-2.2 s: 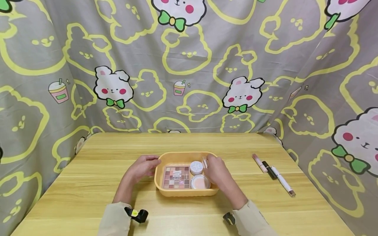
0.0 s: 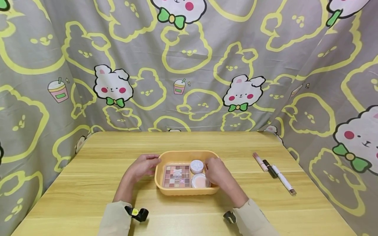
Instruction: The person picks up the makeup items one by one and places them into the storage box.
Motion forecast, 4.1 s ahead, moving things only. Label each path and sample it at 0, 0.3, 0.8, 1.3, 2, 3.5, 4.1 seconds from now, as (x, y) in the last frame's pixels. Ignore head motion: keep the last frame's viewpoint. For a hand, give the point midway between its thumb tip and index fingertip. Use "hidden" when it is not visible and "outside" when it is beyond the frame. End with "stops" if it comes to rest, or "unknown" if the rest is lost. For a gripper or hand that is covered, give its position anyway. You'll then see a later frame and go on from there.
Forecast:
right hand: (208, 173) (207, 173) (206, 171) (206, 172) (205, 171) (222, 148) (232, 146)

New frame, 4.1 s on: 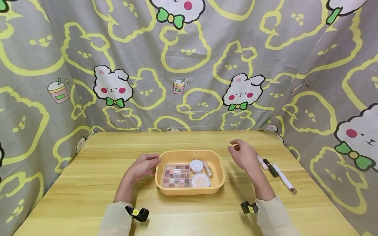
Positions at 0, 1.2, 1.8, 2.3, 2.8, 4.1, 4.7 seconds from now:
pink lip gloss tube: (263, 164) hidden hidden (254, 155) (251, 157) hidden (250, 164)
right hand: (232, 145) (257, 151) (259, 153) (258, 155) (253, 155) unknown

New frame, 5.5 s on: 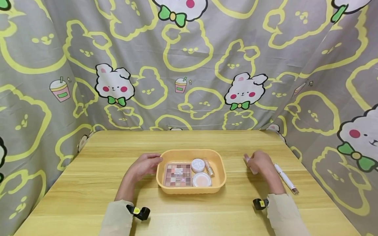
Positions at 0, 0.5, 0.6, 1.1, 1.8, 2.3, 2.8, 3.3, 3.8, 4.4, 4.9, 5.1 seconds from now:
pink lip gloss tube: (250, 163) (247, 162) (245, 162) (236, 161) (225, 160) (218, 159) (216, 160) (214, 165) (212, 164) hidden hidden hidden
right hand: (249, 163) (248, 165) (248, 166) (237, 162) (224, 158) (218, 159) (215, 160) (215, 163) (215, 164) (213, 171) (214, 176) (213, 177)

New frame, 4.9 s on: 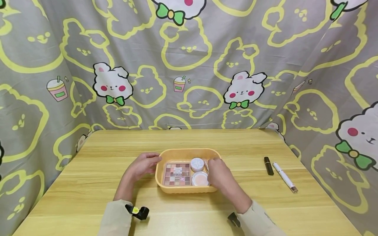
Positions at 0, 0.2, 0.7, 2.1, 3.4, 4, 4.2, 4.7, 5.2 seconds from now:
right hand: (213, 175) (213, 176) (209, 173) (208, 177) (231, 148) (250, 145) (254, 144) (260, 147) (266, 152)

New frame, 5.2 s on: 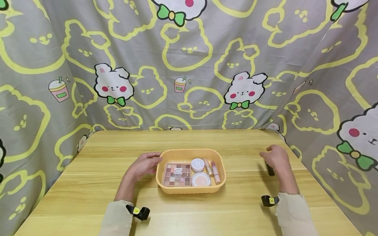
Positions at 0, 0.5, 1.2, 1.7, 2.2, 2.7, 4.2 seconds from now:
black lipstick with gold band: (270, 170) (270, 170) (269, 167) (268, 166) (268, 166) (268, 166) (264, 162)
right hand: (267, 152) (269, 159) (271, 164) (270, 165) (270, 165) (270, 164) (267, 160)

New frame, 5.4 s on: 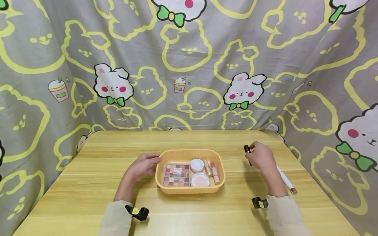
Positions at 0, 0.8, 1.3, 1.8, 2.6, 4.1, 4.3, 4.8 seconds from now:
black lipstick with gold band: (249, 155) (232, 153) (218, 153) (205, 160) (195, 167) (194, 171) stops
right hand: (251, 153) (233, 151) (219, 154) (205, 160) (194, 170) (195, 174) (194, 174) (196, 171)

